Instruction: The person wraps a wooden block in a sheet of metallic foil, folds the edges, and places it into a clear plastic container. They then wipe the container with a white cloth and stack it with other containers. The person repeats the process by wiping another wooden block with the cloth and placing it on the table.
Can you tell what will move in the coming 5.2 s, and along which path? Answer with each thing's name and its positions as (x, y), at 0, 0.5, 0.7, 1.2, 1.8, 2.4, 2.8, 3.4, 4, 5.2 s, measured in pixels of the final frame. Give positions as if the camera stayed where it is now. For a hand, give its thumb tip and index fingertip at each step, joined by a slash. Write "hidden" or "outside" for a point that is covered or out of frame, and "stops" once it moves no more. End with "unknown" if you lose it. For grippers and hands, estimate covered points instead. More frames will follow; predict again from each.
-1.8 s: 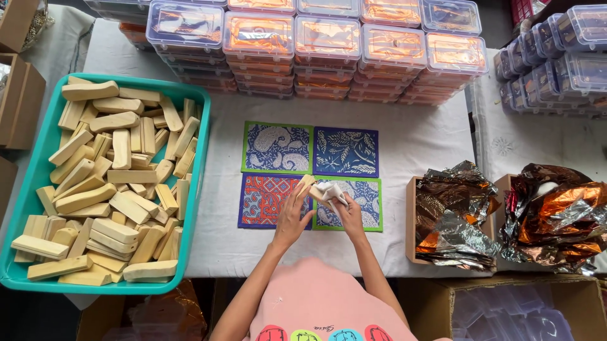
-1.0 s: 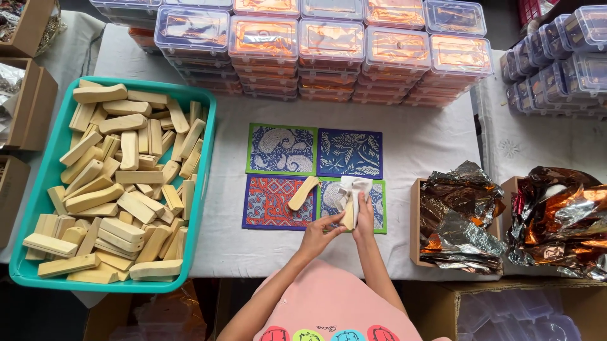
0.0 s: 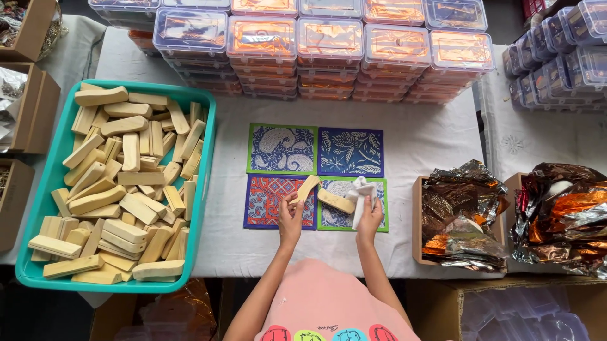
pale wooden block: (304, 191) (304, 191) (304, 191) (304, 191) (297, 186) (316, 191) (315, 187) (321, 194) (317, 187) (315, 188)
pale wooden block: (336, 201) (336, 201) (336, 201) (332, 199) (350, 191) (339, 194) (341, 191) (330, 194) (318, 192) (316, 193)
white cloth: (361, 197) (311, 193) (291, 201) (225, 193) stops
left hand: (302, 201)/(296, 193) (311, 202)/(310, 197) (282, 193)/(283, 188) (257, 201)/(251, 191) (299, 199)/(283, 182) (316, 203)/(315, 192) (316, 202)/(312, 188) (328, 208)/(322, 197) (307, 202)/(308, 182) (302, 199)/(306, 180)
right hand: (365, 196)/(363, 191) (311, 217)/(317, 192) (307, 219)/(312, 194) (335, 208)/(339, 192) (345, 202)/(356, 189) (347, 200)/(342, 188) (354, 197)/(346, 188) (338, 200)/(330, 190) (350, 195)/(347, 187) (329, 196)/(325, 178)

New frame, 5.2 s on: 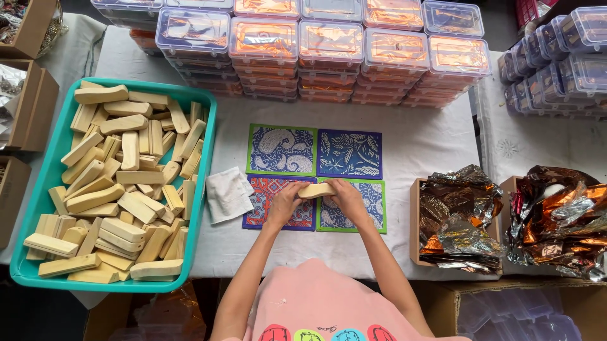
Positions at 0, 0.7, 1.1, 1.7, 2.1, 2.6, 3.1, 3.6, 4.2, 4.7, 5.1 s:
metallic foil sheet: (462, 242) (462, 242) (462, 242) (462, 242) (462, 242) (462, 242) (462, 242) (462, 242) (462, 242) (462, 242) (474, 228)
left hand: (303, 200)/(308, 181) (314, 202)/(317, 177) (310, 197)/(318, 183) (308, 196)/(315, 179) (305, 204)/(295, 174) (305, 210)/(294, 188) (320, 235)/(300, 192) (318, 236)/(298, 193) (313, 222)/(297, 195) (313, 214)/(301, 196) (392, 241)/(391, 224)
right hand: (330, 198)/(327, 180) (329, 205)/(329, 179) (331, 199)/(328, 184) (328, 200)/(326, 184) (327, 206)/(332, 174) (344, 180)/(342, 171) (366, 204)/(376, 194) (360, 210)/(373, 199) (347, 224)/(358, 211) (434, 242)/(434, 233) (486, 224)/(479, 221)

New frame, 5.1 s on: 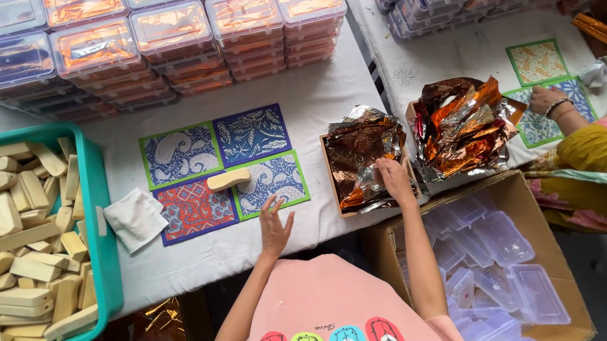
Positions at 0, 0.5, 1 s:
left hand: (293, 213)/(281, 198) (359, 187)/(357, 185) (354, 187)/(357, 187)
right hand: (377, 163)/(375, 162) (385, 189)/(386, 180) (383, 184)/(386, 156)

